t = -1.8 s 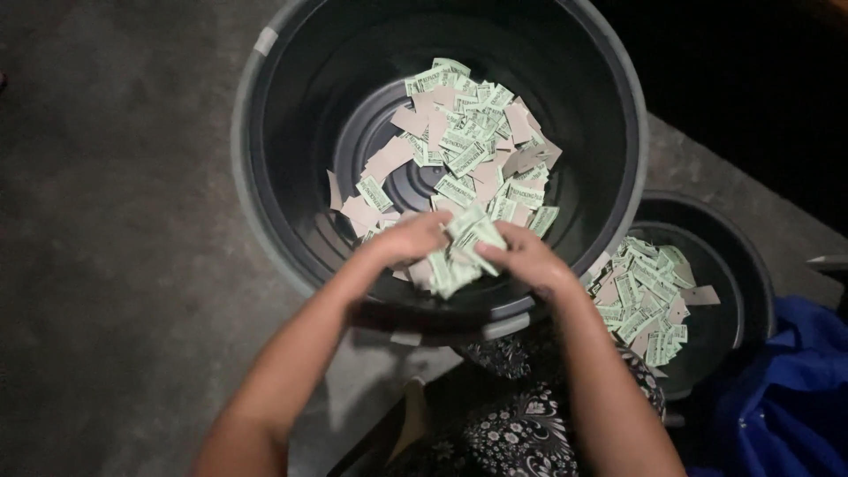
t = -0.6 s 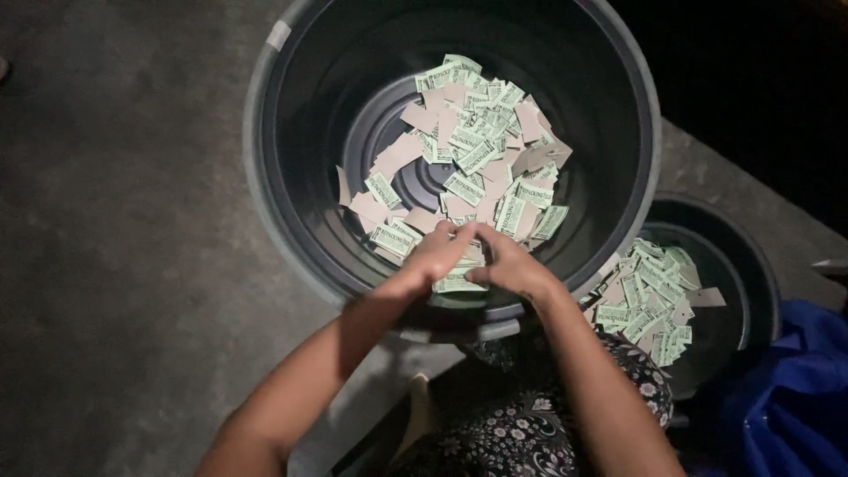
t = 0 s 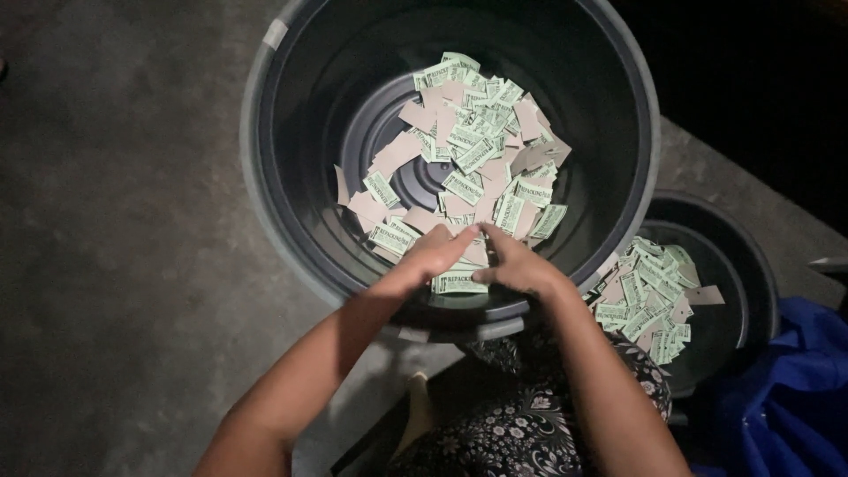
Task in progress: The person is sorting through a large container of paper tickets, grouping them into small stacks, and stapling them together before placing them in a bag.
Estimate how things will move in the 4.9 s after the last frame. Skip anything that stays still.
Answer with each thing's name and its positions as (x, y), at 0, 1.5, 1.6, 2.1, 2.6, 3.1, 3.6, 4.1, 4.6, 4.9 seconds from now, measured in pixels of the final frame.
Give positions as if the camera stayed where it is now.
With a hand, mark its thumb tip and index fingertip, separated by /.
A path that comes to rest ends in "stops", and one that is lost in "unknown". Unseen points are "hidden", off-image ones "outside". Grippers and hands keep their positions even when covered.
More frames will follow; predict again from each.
left hand: (473, 228)/(450, 240) (468, 228)/(438, 236) (461, 229)/(439, 237) (453, 233)/(439, 243) (457, 230)/(439, 235) (455, 234)/(444, 246) (442, 239)/(434, 247) (462, 229)/(455, 238) (455, 242)/(450, 252) (457, 239)/(446, 250)
right hand: (478, 279)/(480, 230) (474, 279)/(472, 241) (475, 279)/(468, 240) (475, 280)/(471, 246) (472, 278)/(476, 246) (477, 280)/(470, 258) (464, 279)/(461, 251) (465, 277)/(468, 250) (458, 279)/(463, 233) (465, 282)/(467, 259)

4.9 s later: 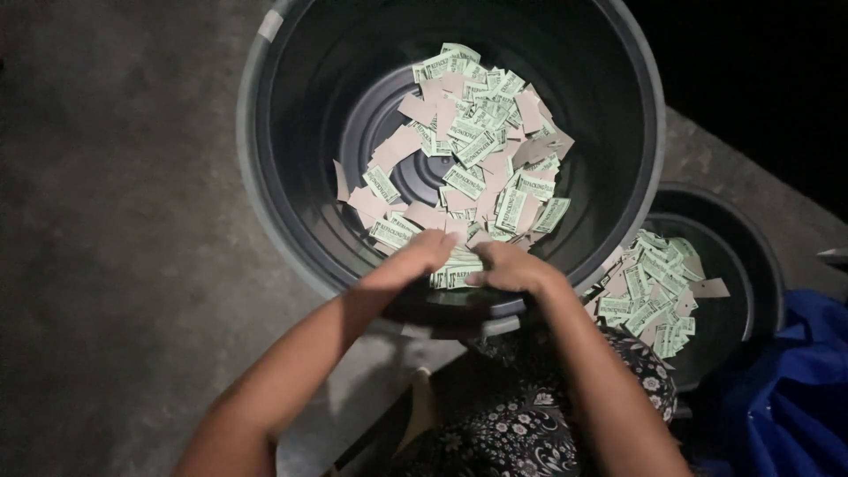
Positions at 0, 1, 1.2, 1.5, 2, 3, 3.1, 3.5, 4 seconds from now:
stack of green paper tickets: (456, 268) (471, 237) (473, 235) (475, 238) (475, 244) (471, 251) (469, 241) (501, 205) (550, 188)
left hand: (457, 236)/(447, 247) (498, 192)/(499, 213) (499, 201)/(502, 219) (472, 206)/(473, 216) (493, 189)/(474, 215) (494, 211)/(460, 235) (498, 216)/(468, 236) (511, 190)/(488, 162) (406, 164)/(385, 138)
right hand: (465, 279)/(468, 256) (450, 286)/(484, 180) (458, 284)/(480, 196) (457, 287)/(481, 181) (449, 303)/(480, 181) (454, 292)/(466, 199) (453, 295)/(475, 188) (491, 222)/(503, 202) (547, 205)/(548, 192)

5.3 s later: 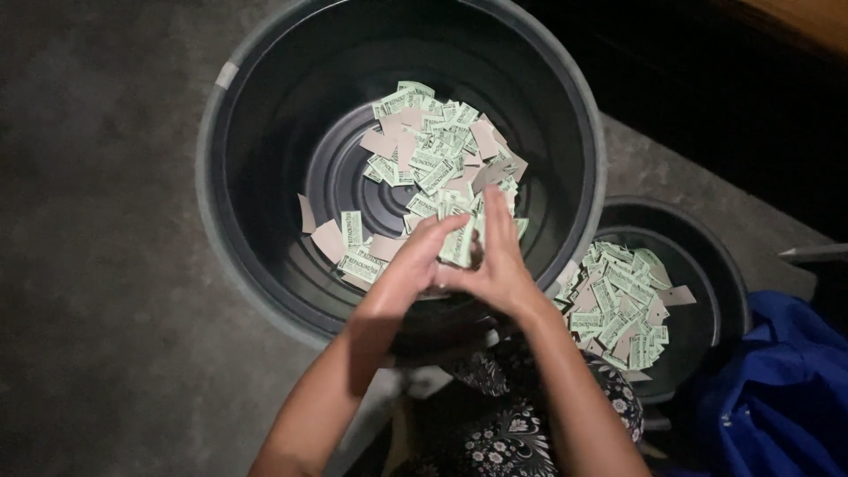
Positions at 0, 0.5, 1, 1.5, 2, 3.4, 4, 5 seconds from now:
stack of green paper tickets: (458, 240) (454, 252) (452, 232) (485, 216) (477, 213) (494, 218) (494, 221) (438, 278)
left hand: (471, 220)/(473, 226) (470, 250)/(473, 249) (467, 218)/(460, 214) (370, 213)/(338, 209) (372, 225)/(351, 220) (453, 193)/(439, 183) (380, 249)/(383, 244) (423, 255)/(436, 248)
right hand: (427, 274)/(486, 185) (433, 295)/(457, 193) (443, 266)/(481, 202) (490, 219)/(490, 215) (482, 216)/(481, 211) (483, 222)/(494, 205) (483, 220)/(498, 203) (443, 279)/(437, 257)

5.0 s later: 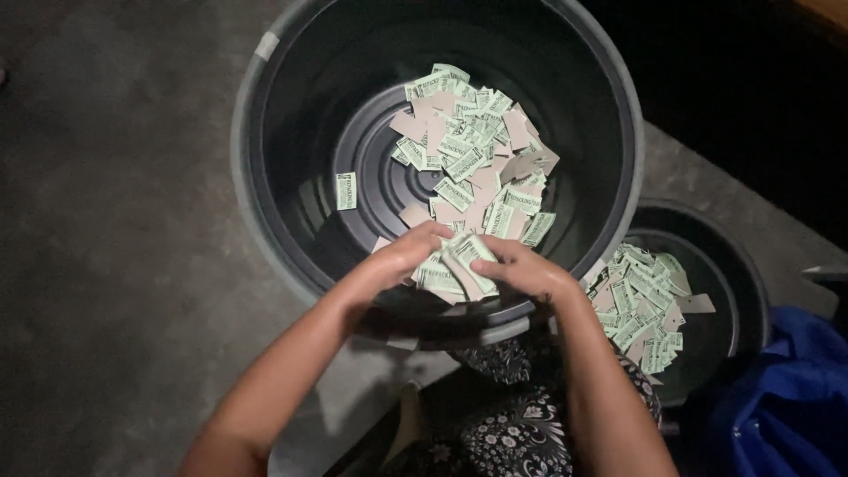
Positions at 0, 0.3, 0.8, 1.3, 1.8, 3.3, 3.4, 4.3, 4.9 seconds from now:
stack of green paper tickets: (460, 266) (450, 273) (455, 278) (452, 277) (446, 279) (460, 265) (471, 247) (607, 230) (813, 319)
left hand: (446, 242)/(458, 236) (462, 235)/(447, 237) (451, 254)/(447, 243) (435, 265)/(455, 229) (435, 250)/(444, 247) (457, 243)/(449, 231) (456, 223)/(449, 210) (547, 238)/(535, 213) outside/(839, 319)
right hand: (466, 268)/(459, 246) (449, 292)/(453, 250) (454, 294)/(462, 257) (458, 292)/(460, 273) (448, 292)/(449, 256) (459, 279)/(463, 255) (467, 260)/(476, 238) (631, 230)/(610, 228) (831, 332)/(801, 287)

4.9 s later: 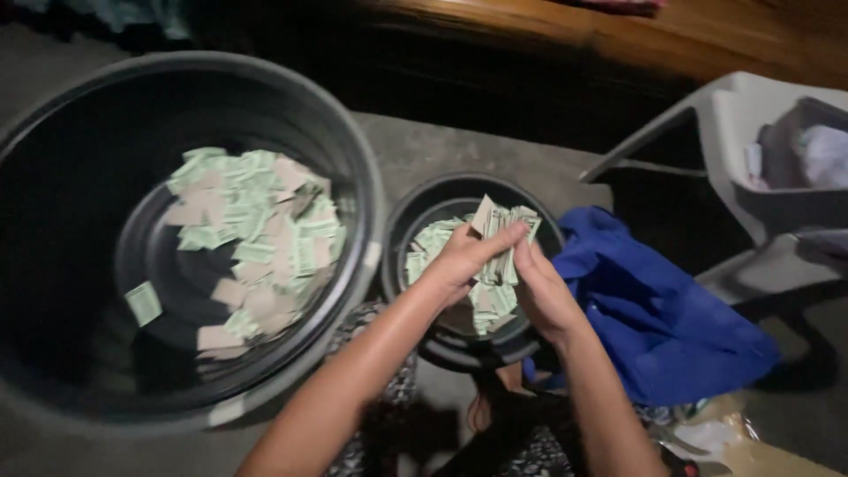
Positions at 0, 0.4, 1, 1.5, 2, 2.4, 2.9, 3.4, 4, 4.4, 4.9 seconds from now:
stack of green paper tickets: (504, 240) (506, 248) (508, 269) (510, 238) (503, 228) (522, 247) (527, 269) (516, 269) (515, 271) (514, 264) (518, 275)
single green ticket with brown back: hidden hidden (525, 253) (575, 241) (536, 223) hidden hidden hidden hidden hidden hidden
left hand: (531, 227)/(520, 231) (532, 228)/(529, 245) (545, 294)/(520, 261) (543, 217)/(536, 215) (510, 215)/(510, 216) (552, 247)/(549, 242) (564, 267)/(562, 266) (552, 237)/(545, 247) (558, 254)/(546, 251) (543, 223)/(541, 246) (558, 256)/(549, 256)
right hand: (513, 244)/(498, 218) (502, 252)/(526, 216) (554, 246)/(552, 216) (605, 227)/(605, 222) (538, 254)/(536, 247) (499, 303)/(563, 208) (497, 303)/(545, 213) (486, 311)/(540, 215) (485, 307)/(530, 220) (484, 310)/(533, 221) (488, 304)/(526, 225)

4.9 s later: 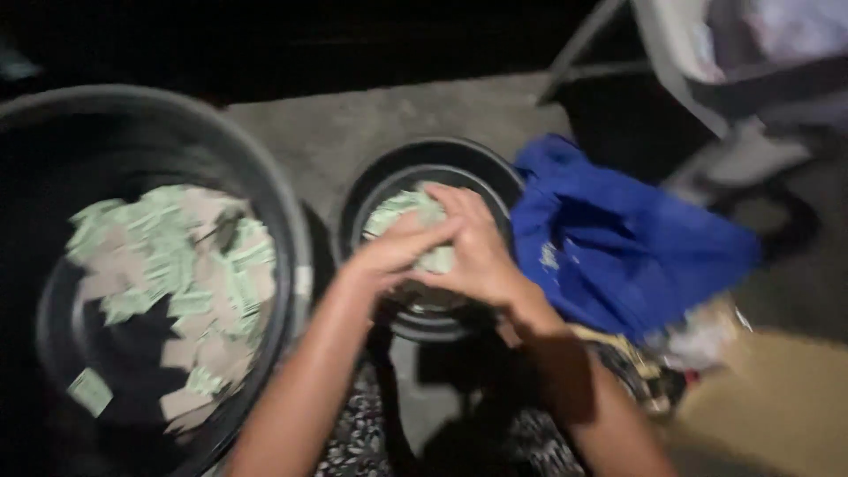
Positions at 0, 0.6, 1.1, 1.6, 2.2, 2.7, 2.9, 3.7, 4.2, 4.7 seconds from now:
stack of green paper tickets: (432, 242) (406, 212) (406, 206) (395, 204) (434, 211) (405, 196) (405, 196) (411, 201) (432, 199) (441, 209)
metal plier-style punch or stapler: hidden (663, 328) (654, 342) (735, 285) (492, 194) (472, 220) (469, 221) (483, 197) (484, 190) (495, 186)
single green ticket with brown back: hidden hidden hidden hidden (454, 216) (434, 192) (435, 193) hidden hidden hidden
left hand: (462, 212)/(463, 211) (428, 212)/(423, 200) (432, 204)/(423, 190) (421, 197)/(406, 189) (461, 211)/(438, 195) (432, 197)/(412, 188) (433, 198)/(416, 188) (443, 201)/(425, 199) (450, 214)/(438, 200) (460, 225)/(453, 210)
right hand: (412, 281)/(424, 188) (680, 321)/(677, 306) (674, 356)/(666, 332) (696, 294)/(684, 293) (462, 221)/(470, 213) (456, 237)/(457, 238) (454, 233)/(463, 239) (450, 226)/(472, 219) (455, 215)/(470, 206) (463, 209)/(474, 206)

